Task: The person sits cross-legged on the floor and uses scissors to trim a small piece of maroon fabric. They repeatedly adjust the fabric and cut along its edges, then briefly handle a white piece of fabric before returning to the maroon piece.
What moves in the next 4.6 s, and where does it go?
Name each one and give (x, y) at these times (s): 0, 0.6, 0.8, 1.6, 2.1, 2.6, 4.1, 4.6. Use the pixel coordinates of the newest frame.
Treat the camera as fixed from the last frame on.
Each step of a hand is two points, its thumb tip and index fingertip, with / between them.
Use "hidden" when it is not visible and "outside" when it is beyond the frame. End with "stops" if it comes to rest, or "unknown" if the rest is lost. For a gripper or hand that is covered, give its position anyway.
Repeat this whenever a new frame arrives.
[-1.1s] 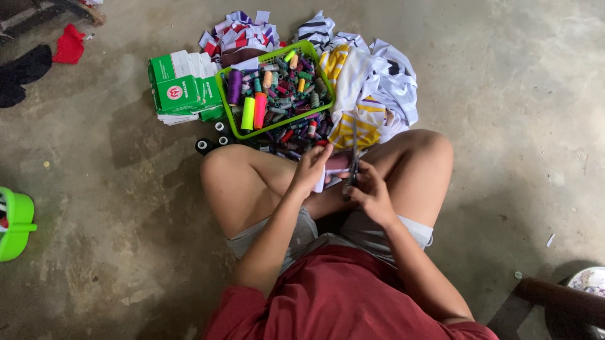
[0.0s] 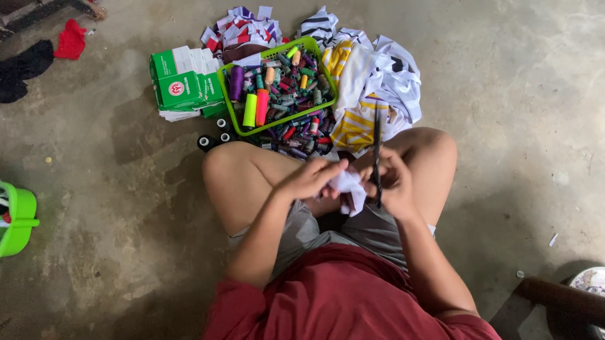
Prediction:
black scissors: (377, 158) (412, 103) (416, 102) (408, 126) (418, 114) (428, 111) (401, 158) (364, 190)
maroon and white fabric piece: (350, 190) (355, 166) (350, 170) (343, 164) (354, 159) (358, 152) (335, 133) (340, 131)
left hand: (344, 164)/(345, 186) (341, 151)/(348, 148) (352, 160)/(350, 192) (348, 146)/(350, 143) (345, 145)/(340, 145) (343, 127)/(345, 126) (344, 120)/(351, 99) (347, 131)/(351, 98)
right hand: (361, 186)/(374, 149) (385, 138)/(402, 111) (379, 144)/(411, 106) (377, 157)/(407, 126) (377, 147)/(408, 111) (394, 139)/(416, 116) (388, 193)/(396, 140) (366, 238)/(351, 182)

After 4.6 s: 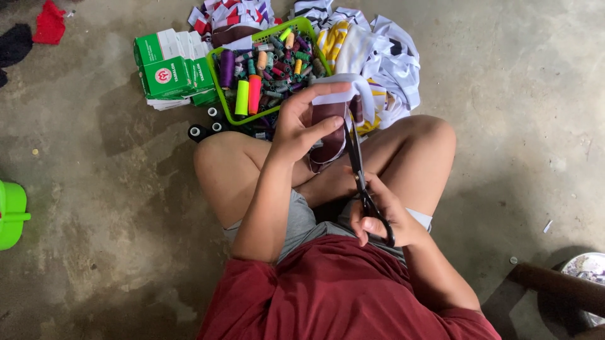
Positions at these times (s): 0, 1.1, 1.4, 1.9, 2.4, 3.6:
maroon and white fabric piece: (336, 118) (342, 141) (343, 142) (340, 143) (339, 142) (341, 149)
left hand: (343, 118)/(347, 83) (349, 167)/(356, 106) (352, 172)/(356, 107) (347, 170)/(348, 107) (344, 170)/(345, 105) (347, 178)/(345, 112)
right hand: (363, 228)/(347, 171) (345, 233)/(340, 172) (345, 233)/(340, 172) (340, 230)/(336, 178) (336, 223)/(336, 177) (331, 220)/(339, 170)

